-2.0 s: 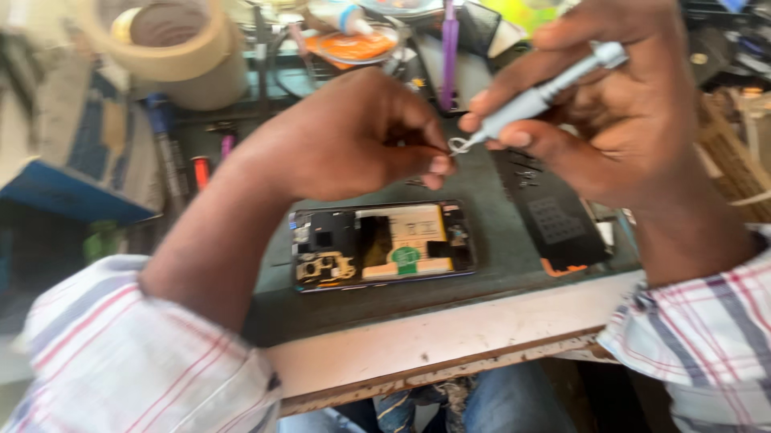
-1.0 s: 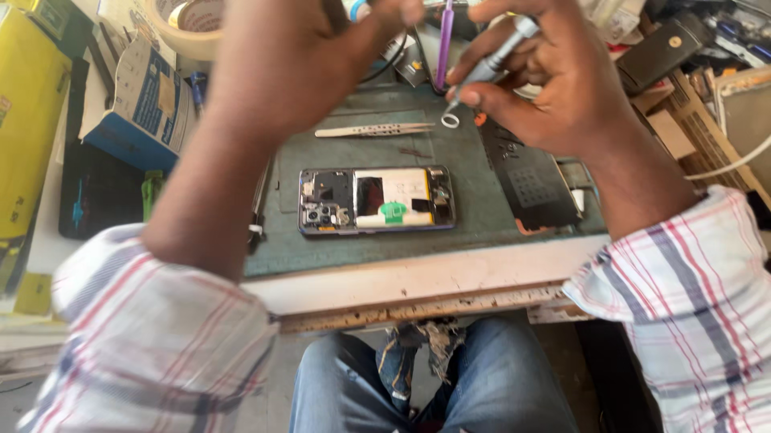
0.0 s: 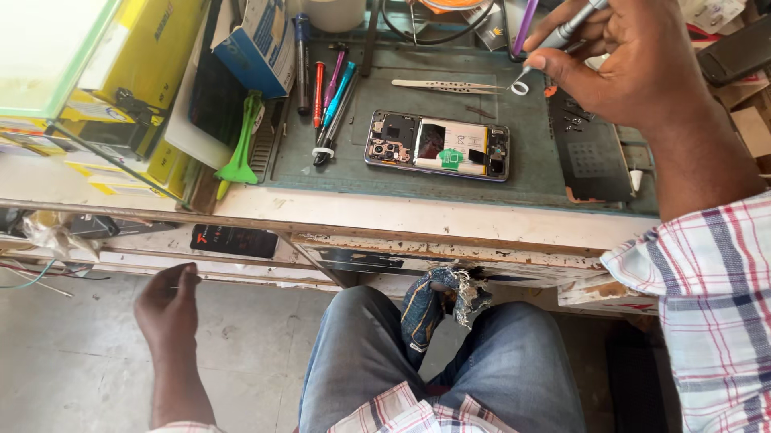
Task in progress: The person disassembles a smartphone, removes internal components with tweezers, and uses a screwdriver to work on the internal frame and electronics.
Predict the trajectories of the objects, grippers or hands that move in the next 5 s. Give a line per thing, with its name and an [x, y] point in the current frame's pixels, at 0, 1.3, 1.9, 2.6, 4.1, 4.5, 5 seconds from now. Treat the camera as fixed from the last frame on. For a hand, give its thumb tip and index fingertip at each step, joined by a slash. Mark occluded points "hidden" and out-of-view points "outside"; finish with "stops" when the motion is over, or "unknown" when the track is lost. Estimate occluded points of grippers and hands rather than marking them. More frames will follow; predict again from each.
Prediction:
silver-grey precision screwdriver: [561, 35] [573, 35] [583, 14] [583, 2] [589, 25] [567, 67] [559, 94]
left hand: [191, 266]/[192, 264] [167, 293]/[169, 293] [157, 320]/[161, 319] [151, 344]/[153, 343] [212, 268]/[209, 268] [483, 95]/[477, 84] [469, 126]/[441, 103]
right hand: [542, 57]/[558, 5] [543, 55]/outside [561, 43]/outside [563, 25]/outside [559, 48]/outside [538, 95]/[557, 26] [535, 132]/[541, 76]

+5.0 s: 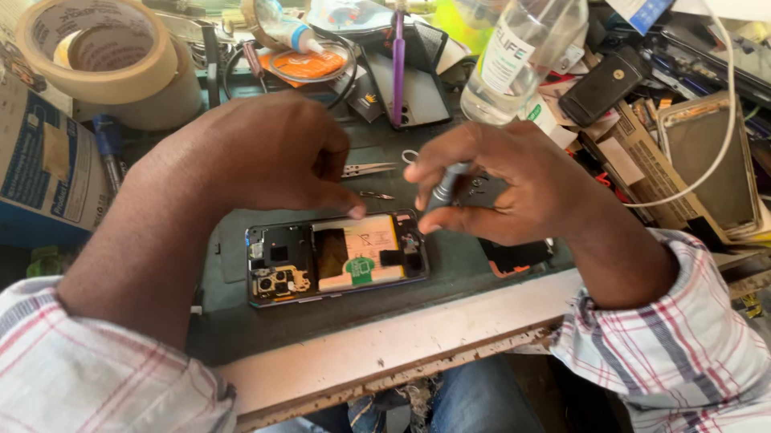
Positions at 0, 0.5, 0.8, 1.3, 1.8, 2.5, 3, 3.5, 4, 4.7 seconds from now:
silver-grey precision screwdriver: [446, 190] [443, 196] [441, 200] [448, 200] [438, 207] [442, 203] [438, 205] [483, 135] stops
left hand: [352, 219]/[314, 192] [352, 237]/[325, 207] [352, 233]/[330, 208] [360, 237]/[335, 206] [357, 230]/[335, 206] [355, 232]/[338, 207] [355, 230]/[336, 206] [357, 227]/[340, 205] [366, 236]/[347, 214] [385, 231]/[372, 201]
right hand: [428, 231]/[419, 174] [430, 236]/[421, 184] [442, 247]/[414, 183] [449, 232]/[430, 177] [442, 234]/[413, 193] [450, 235]/[414, 172] [446, 239]/[411, 183] [473, 168]/[453, 87] [480, 161]/[454, 97] [477, 161]/[458, 87]

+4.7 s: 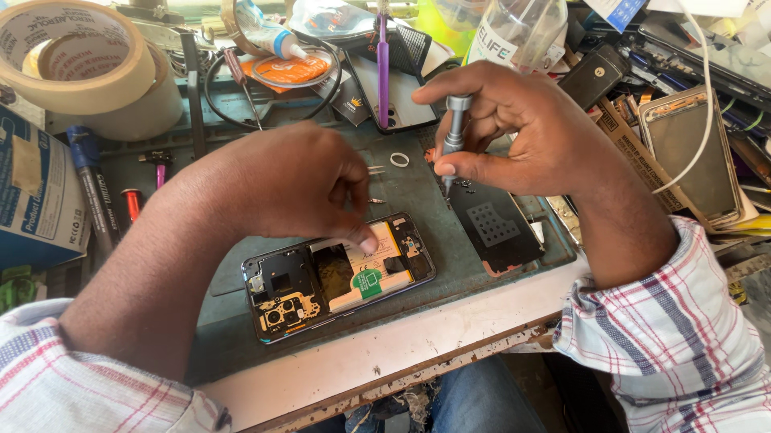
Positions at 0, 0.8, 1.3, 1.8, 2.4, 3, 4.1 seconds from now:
silver-grey precision screwdriver: [454, 141] [462, 121] [466, 119] [469, 116] [463, 120] [480, 106] [489, 91]
left hand: [368, 246]/[350, 217] [414, 215]/[415, 205] [412, 211]/[416, 200] [405, 210]/[411, 205] [403, 199]/[404, 202] [403, 193]/[407, 194] [398, 170]/[405, 170]
right hand: [450, 168]/[426, 98] [454, 151]/[468, 78] [457, 145]/[470, 67] [458, 143]/[471, 66] [453, 148]/[467, 77] [465, 127]/[495, 45] [473, 117]/[511, 25]

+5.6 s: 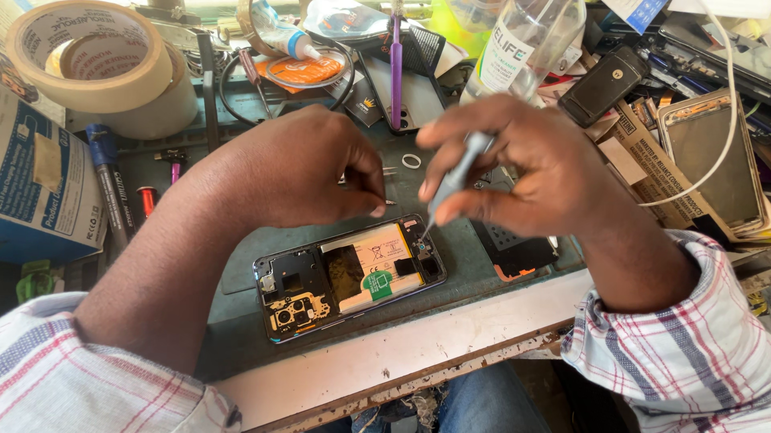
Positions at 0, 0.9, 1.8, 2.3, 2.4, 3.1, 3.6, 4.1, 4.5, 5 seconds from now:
silver-grey precision screwdriver: [455, 178] [443, 189] [436, 190] [432, 191] [438, 189] [431, 195] [430, 197] [429, 196] [458, 153] [460, 161]
left hand: [377, 209]/[380, 197] [375, 239]/[370, 220] [373, 236]/[366, 219] [375, 235]/[365, 218] [373, 235]/[365, 218] [371, 236]/[364, 216] [372, 236]/[364, 216] [370, 234]/[363, 216] [378, 229]/[379, 216] [400, 225]/[400, 214]
right hand: [441, 212]/[430, 135] [433, 224]/[417, 163] [436, 212]/[399, 152] [439, 213]/[398, 147] [432, 221]/[403, 154] [427, 228]/[388, 159] [431, 223]/[391, 164] [427, 225]/[387, 165] [447, 177]/[446, 97] [440, 190]/[447, 103]

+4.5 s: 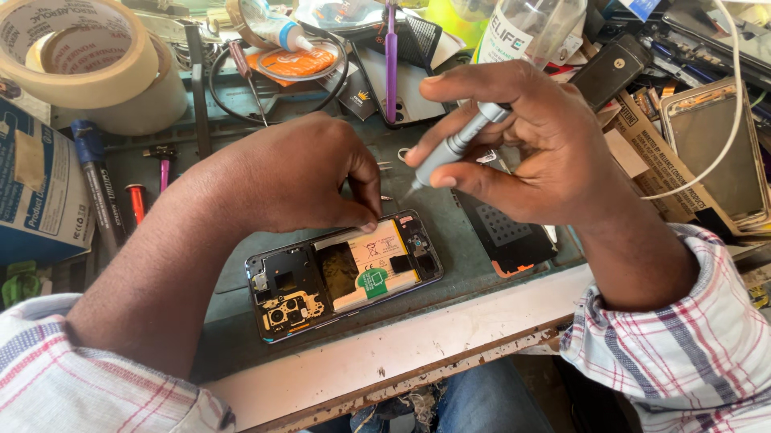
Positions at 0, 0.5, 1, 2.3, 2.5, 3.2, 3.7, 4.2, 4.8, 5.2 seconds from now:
silver-grey precision screwdriver: [454, 147] [456, 155] [447, 162] [522, 97] [518, 96] [496, 121] [444, 227] [442, 240] stops
left hand: [374, 226]/[375, 212] [396, 221]/[396, 210] [393, 209]/[401, 203] [411, 129]/[420, 165] [410, 123]/[413, 173] [394, 119]/[401, 161] [369, 249]/[353, 223] [366, 250]/[350, 224] unknown
right hand: [443, 172]/[441, 89] [436, 185]/[442, 96] [431, 197]/[428, 111] [502, 122]/[582, 17] [497, 120]/[571, 18] [472, 149]/[505, 37] [443, 264]/[404, 209] [455, 270]/[408, 215] [450, 265]/[413, 223] [448, 269]/[412, 218]

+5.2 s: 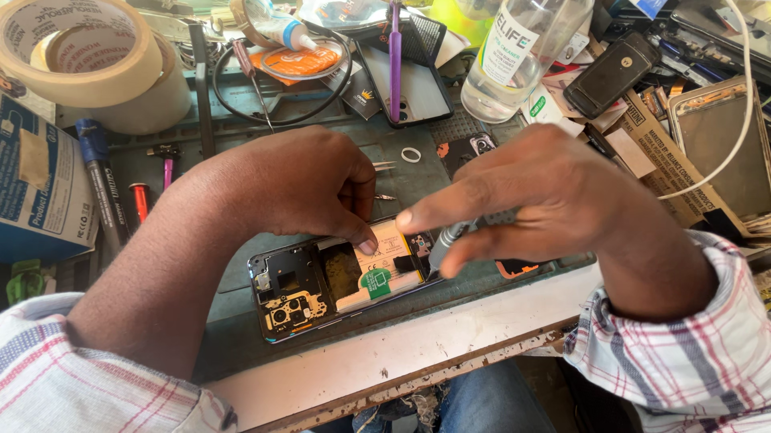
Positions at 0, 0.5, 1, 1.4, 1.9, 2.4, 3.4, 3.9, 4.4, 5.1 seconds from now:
silver-grey precision screwdriver: [447, 239] [445, 242] [448, 239] [443, 246] [443, 242] [443, 244] [437, 246] [511, 81] [498, 94] [486, 102]
opened smartphone with exposed battery: [346, 278] [346, 278] [348, 278] [345, 279] [345, 280] [346, 279] [347, 279] [345, 276] [364, 276] [365, 277]
left hand: [368, 252]/[352, 223] [368, 250]/[351, 223] [370, 249]/[350, 224] [370, 250]/[355, 221] [368, 251]/[350, 225] [366, 252]/[350, 226] [365, 242]/[348, 223] [367, 243]/[371, 221] [391, 251]/[401, 213] [405, 228]/[409, 200]
right hand: [451, 269]/[415, 219] [444, 279]/[402, 212] [457, 279]/[421, 223] [455, 275]/[416, 238] [454, 267]/[410, 229] [452, 275]/[405, 229] [443, 289]/[393, 231] [487, 112]/[498, 15] [477, 126]/[462, 55] [467, 130]/[463, 54]

